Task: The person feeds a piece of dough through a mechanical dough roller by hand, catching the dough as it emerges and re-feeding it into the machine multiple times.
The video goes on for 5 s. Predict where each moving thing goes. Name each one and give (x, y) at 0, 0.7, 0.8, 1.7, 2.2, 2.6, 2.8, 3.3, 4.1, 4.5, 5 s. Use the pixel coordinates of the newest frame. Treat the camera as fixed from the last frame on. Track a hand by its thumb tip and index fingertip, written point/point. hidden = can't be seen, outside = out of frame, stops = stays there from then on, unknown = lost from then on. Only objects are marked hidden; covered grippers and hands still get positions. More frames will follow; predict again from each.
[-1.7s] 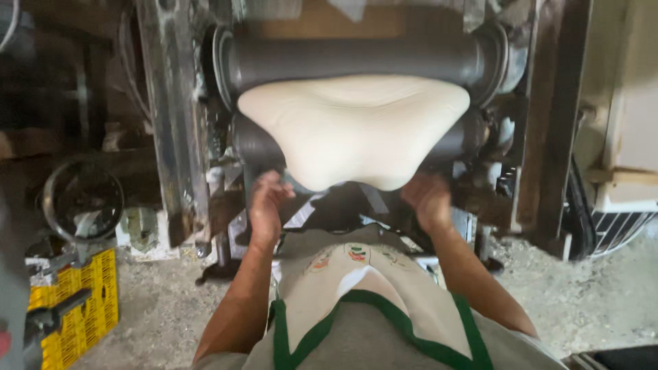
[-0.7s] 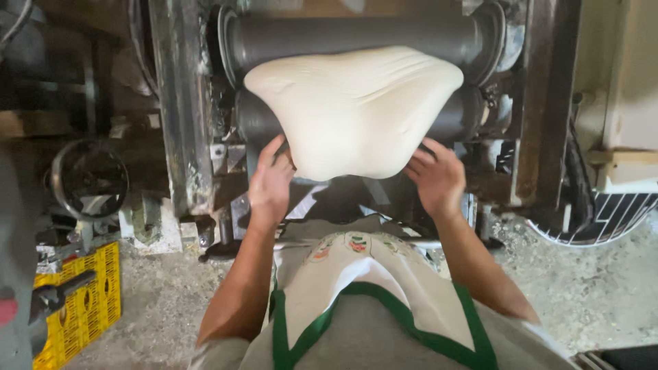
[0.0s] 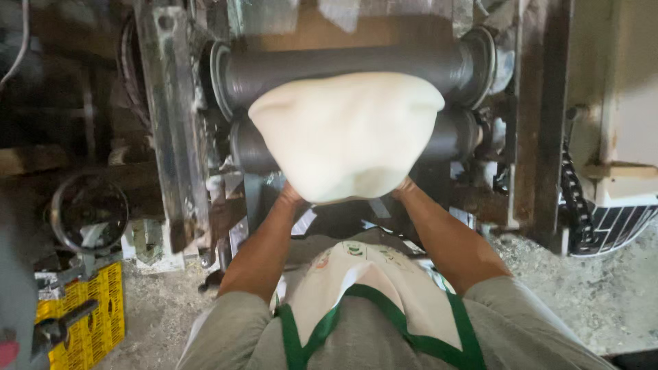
left hand: (306, 153)/(323, 148) (294, 177)/(303, 177) (302, 150)/(312, 151) (266, 197)/(272, 178) (315, 141)/(318, 131) (271, 189)/(293, 172) (283, 176)/(294, 174) (332, 169)/(334, 158) (311, 180)/(328, 164) (314, 167)/(329, 160) (331, 160)/(329, 150)
right hand: (375, 152)/(363, 151) (407, 169)/(390, 175) (395, 148)/(380, 154) (448, 181)/(425, 174) (381, 138)/(370, 139) (427, 182)/(405, 174) (410, 167)/(399, 164) (361, 151)/(355, 147) (379, 183)/(366, 160) (358, 171)/(369, 155) (355, 154)/(352, 146)

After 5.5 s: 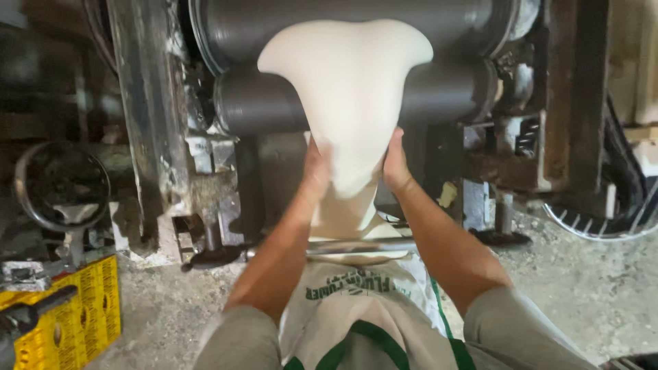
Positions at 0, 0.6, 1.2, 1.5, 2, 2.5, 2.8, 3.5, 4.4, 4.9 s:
pale white dough: (350, 108) (352, 80) (351, 81) (350, 75) (355, 104) (360, 83) (348, 232) (342, 115) (348, 113) (345, 104)
left hand: (333, 142)/(332, 122) (347, 153)/(342, 132) (326, 142)/(330, 130) (329, 147)/(324, 126) (343, 128)/(343, 132) (353, 150)/(347, 147) (370, 297)/(354, 267) (292, 133)/(298, 153) (336, 106)/(338, 118) (339, 104)/(341, 115)
right hand: (402, 124)/(372, 115) (408, 126)/(368, 115) (383, 132)/(372, 126) (395, 127)/(366, 125) (348, 143)/(349, 143) (348, 172)/(352, 165) (387, 329)/(368, 282) (338, 114)/(341, 106) unknown

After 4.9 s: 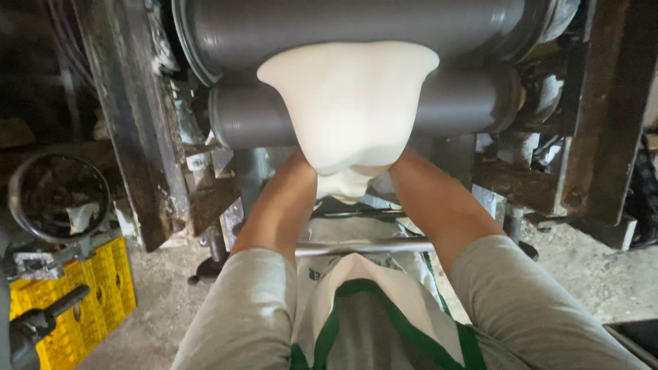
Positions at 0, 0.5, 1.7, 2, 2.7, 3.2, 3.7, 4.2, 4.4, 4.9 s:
pale white dough: (351, 108) (355, 153) (367, 108) (366, 105) (366, 108) (365, 101) (365, 121) (356, 82) (355, 83) (365, 80)
left hand: (344, 108)/(346, 118) (334, 152)/(340, 154) (341, 75)/(344, 81) (343, 77)/(347, 82) (341, 131)/(349, 132) (342, 82)/(346, 82) (347, 166)/(353, 166) (311, 105)/(316, 94) (323, 107)/(327, 94) (331, 109)/(334, 99)

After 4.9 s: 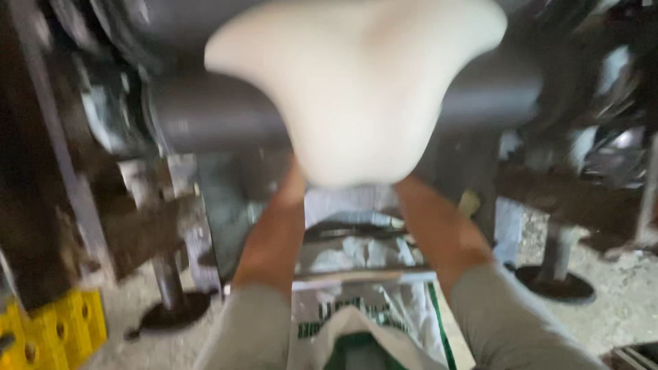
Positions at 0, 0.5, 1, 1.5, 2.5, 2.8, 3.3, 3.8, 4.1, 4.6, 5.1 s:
pale white dough: (356, 84) (349, 162) (344, 102) (347, 94) (343, 89) (347, 115) (345, 33) (350, 180) (339, 136) (338, 134) (349, 139)
left hand: (316, 118)/(320, 107) (302, 197)/(327, 176) (340, 185)/(333, 149) (308, 187)/(322, 153) (289, 163)/(300, 142) (333, 128)/(329, 116) (337, 120)/(332, 112) outside outside (306, 140)/(315, 140) (280, 165)/(295, 167)
right hand: (360, 130)/(357, 125) (415, 180)/(359, 168) (400, 171)/(366, 146) (421, 164)/(379, 136) (431, 151)/(397, 133) (349, 137)/(351, 133) (341, 166)/(340, 156) (432, 224)/(446, 123) (354, 133)/(363, 110) (389, 123)/(369, 121) (410, 147)/(399, 133)

